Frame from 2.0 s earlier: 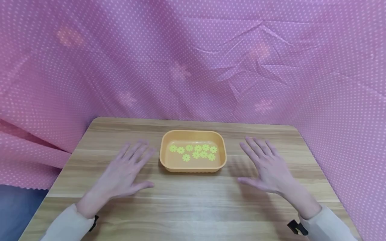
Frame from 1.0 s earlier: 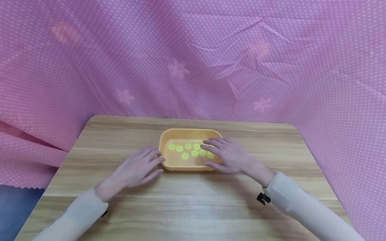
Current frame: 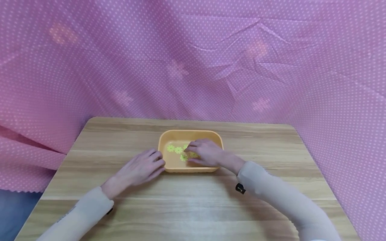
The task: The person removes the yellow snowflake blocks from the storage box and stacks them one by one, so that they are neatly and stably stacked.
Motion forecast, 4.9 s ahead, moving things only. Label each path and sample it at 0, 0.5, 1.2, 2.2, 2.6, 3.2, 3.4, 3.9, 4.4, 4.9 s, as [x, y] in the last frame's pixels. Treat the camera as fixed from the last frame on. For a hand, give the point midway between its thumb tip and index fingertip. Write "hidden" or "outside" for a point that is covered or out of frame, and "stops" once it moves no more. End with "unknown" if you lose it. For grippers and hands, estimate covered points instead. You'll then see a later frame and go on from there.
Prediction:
yellow snowflake block: [183, 158] [183, 158] [185, 156] [189, 155] [191, 154] [196, 154] [199, 154] [206, 157] [210, 164] [208, 179]
right hand: [184, 157] [180, 159] [179, 159] [186, 155] [189, 153] [195, 153] [197, 153] [206, 155] [209, 163] [208, 177]

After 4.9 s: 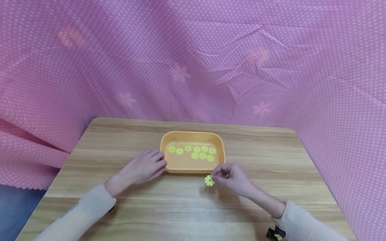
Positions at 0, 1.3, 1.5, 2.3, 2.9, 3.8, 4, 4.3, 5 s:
yellow snowflake block: [209, 180] [203, 192] stops
right hand: [209, 178] [203, 190] [202, 189] [203, 189] [209, 185] [204, 160] [201, 156] [198, 153] [194, 150]

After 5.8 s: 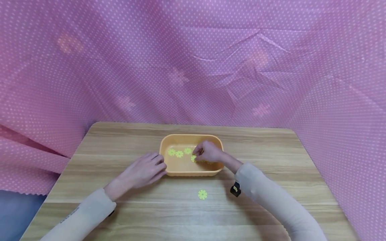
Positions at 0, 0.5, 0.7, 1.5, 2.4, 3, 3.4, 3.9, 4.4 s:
yellow snowflake block: [194, 159] [193, 158] [193, 159] [194, 164] [196, 161] [200, 159] [202, 160] [209, 161] [212, 168]
right hand: [191, 158] [189, 159] [189, 160] [192, 162] [195, 159] [199, 157] [202, 158] [209, 158] [212, 166]

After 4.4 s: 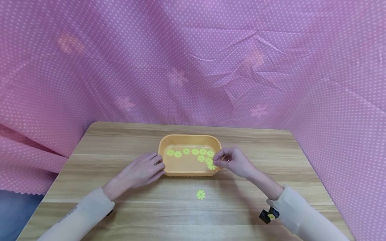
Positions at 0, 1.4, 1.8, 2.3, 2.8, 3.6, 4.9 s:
yellow snowflake block: [212, 165] [206, 189] [201, 195] stops
right hand: [212, 163] [205, 186] [200, 191] [199, 191] [199, 191] [199, 192] [207, 188]

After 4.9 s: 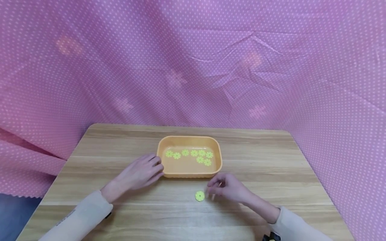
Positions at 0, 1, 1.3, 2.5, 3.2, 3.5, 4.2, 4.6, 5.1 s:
right hand: [206, 188] [206, 161] [202, 155] [197, 153] [198, 156] [198, 157] [195, 162] stops

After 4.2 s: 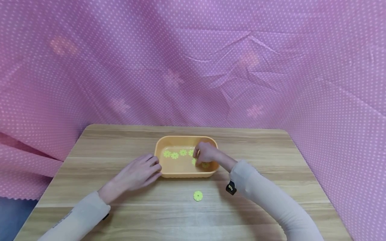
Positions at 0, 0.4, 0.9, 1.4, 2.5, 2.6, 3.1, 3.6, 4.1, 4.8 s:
right hand: [193, 162] [192, 162] [191, 163] [191, 161] [191, 153] [192, 153] [194, 154] [194, 156] [197, 159] [200, 161]

